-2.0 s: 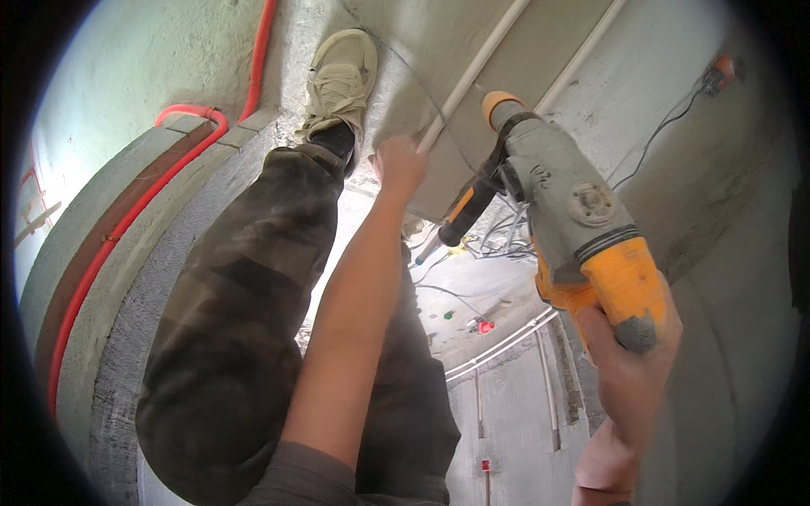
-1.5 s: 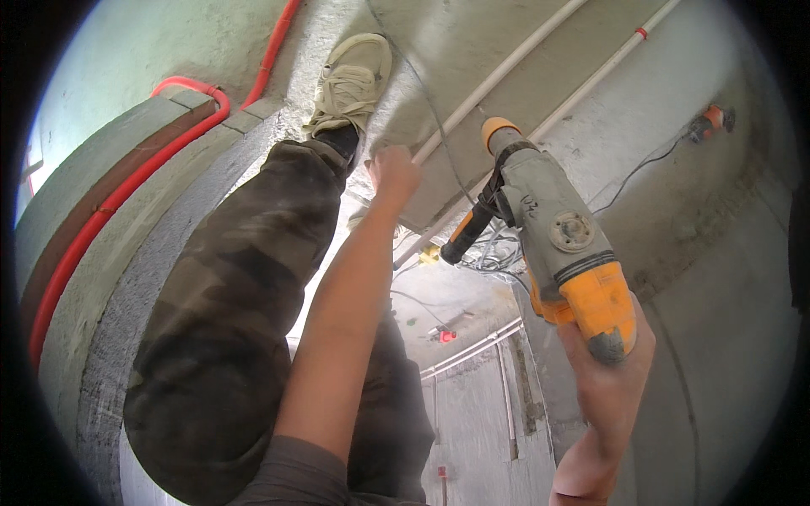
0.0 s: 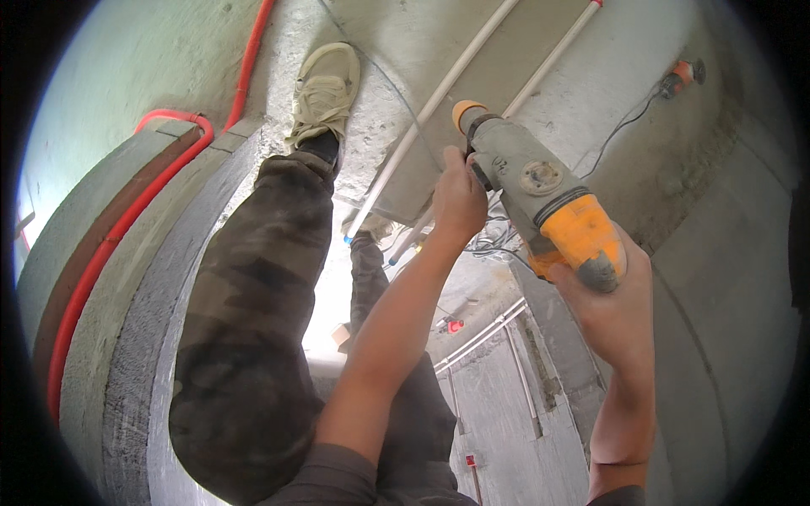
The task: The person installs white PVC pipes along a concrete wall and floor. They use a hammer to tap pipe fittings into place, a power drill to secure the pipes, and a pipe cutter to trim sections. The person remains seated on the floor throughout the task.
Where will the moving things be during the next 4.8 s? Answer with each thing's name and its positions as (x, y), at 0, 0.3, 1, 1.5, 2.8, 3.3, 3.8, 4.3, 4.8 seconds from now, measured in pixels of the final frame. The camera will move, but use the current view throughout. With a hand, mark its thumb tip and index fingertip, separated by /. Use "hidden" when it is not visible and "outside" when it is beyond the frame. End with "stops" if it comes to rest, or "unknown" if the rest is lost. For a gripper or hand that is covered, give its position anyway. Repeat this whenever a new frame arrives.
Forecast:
orange and grey rotary hammer drill: (534, 190) (537, 187) (483, 159) (493, 142) (480, 143) (491, 169) (552, 319) (447, 326) (440, 301)
left hand: (472, 157)/(464, 157) (478, 157)/(471, 161) (473, 154)/(468, 138) (468, 141)/(467, 132) (457, 138)/(462, 131) (468, 150)/(470, 137) (497, 274)/(497, 252) (435, 297)/(425, 279) (425, 275)/(419, 253)
right hand: (559, 265)/(570, 240) (564, 263)/(572, 231) (503, 237)/(523, 207) (521, 219)/(539, 193) (495, 217)/(516, 198) (511, 256)/(535, 221) (551, 420)/(586, 388) (449, 396)/(466, 381) (440, 366)/(457, 350)

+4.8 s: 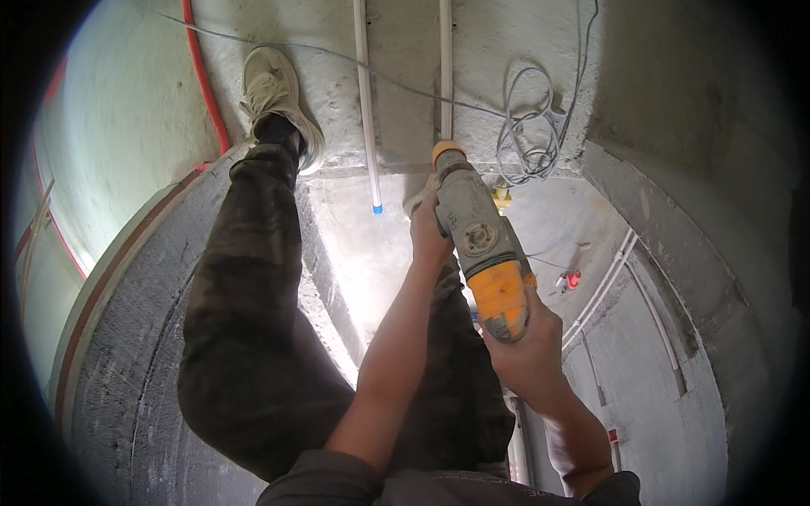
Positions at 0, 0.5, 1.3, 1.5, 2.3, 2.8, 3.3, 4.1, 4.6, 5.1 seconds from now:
orange and grey rotary hammer drill: (478, 238) (497, 235) (461, 217) (475, 219) (490, 237) (476, 227) (461, 214) (472, 190) (463, 188) (463, 192)
left hand: (466, 216)/(450, 194) (464, 214)/(450, 199) (470, 189)/(454, 171) (475, 204)/(456, 186) (459, 215)/(444, 198) (456, 202)/(442, 185) (443, 186)/(444, 177) (465, 183)/(447, 173) (462, 180)/(439, 164) (457, 181)/(439, 168)
right hand: (482, 322)/(503, 295) (506, 310)/(519, 293) (452, 287)/(463, 263) (488, 310)/(494, 276) (500, 311)/(518, 300) (486, 307)/(503, 285) (457, 287)/(474, 267) (469, 261)/(483, 241) (464, 256)/(482, 237) (452, 260)/(480, 240)

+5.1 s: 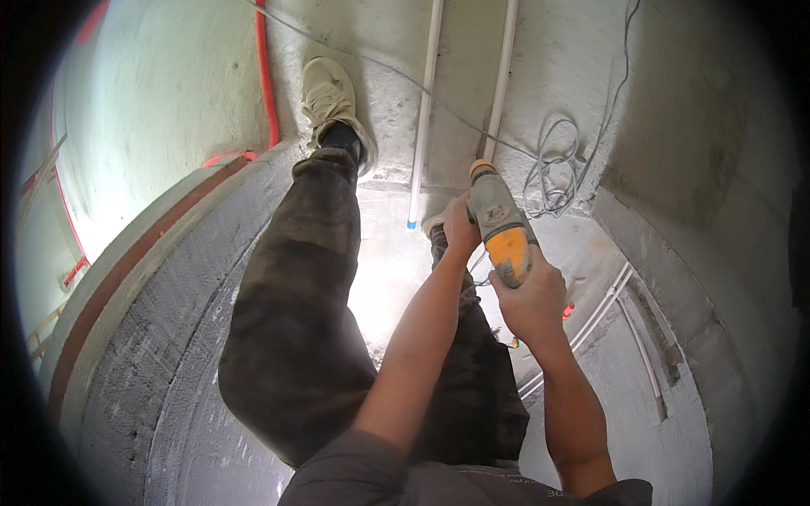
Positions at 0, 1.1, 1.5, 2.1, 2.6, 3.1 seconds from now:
orange and grey rotary hammer drill: (499, 219) (497, 284) (489, 277) (489, 276) (494, 272) (472, 265)
left hand: (488, 209)/(472, 195) (462, 246)/(466, 230) (421, 158)/(418, 142) (427, 152)/(417, 155) (421, 151)/(412, 152) (435, 210)/(445, 219)
right hand: (494, 274)/(518, 261) (499, 366)/(513, 342) (492, 353)/(504, 328) (494, 351)/(506, 331) (499, 345)/(512, 324) (477, 348)/(490, 325)

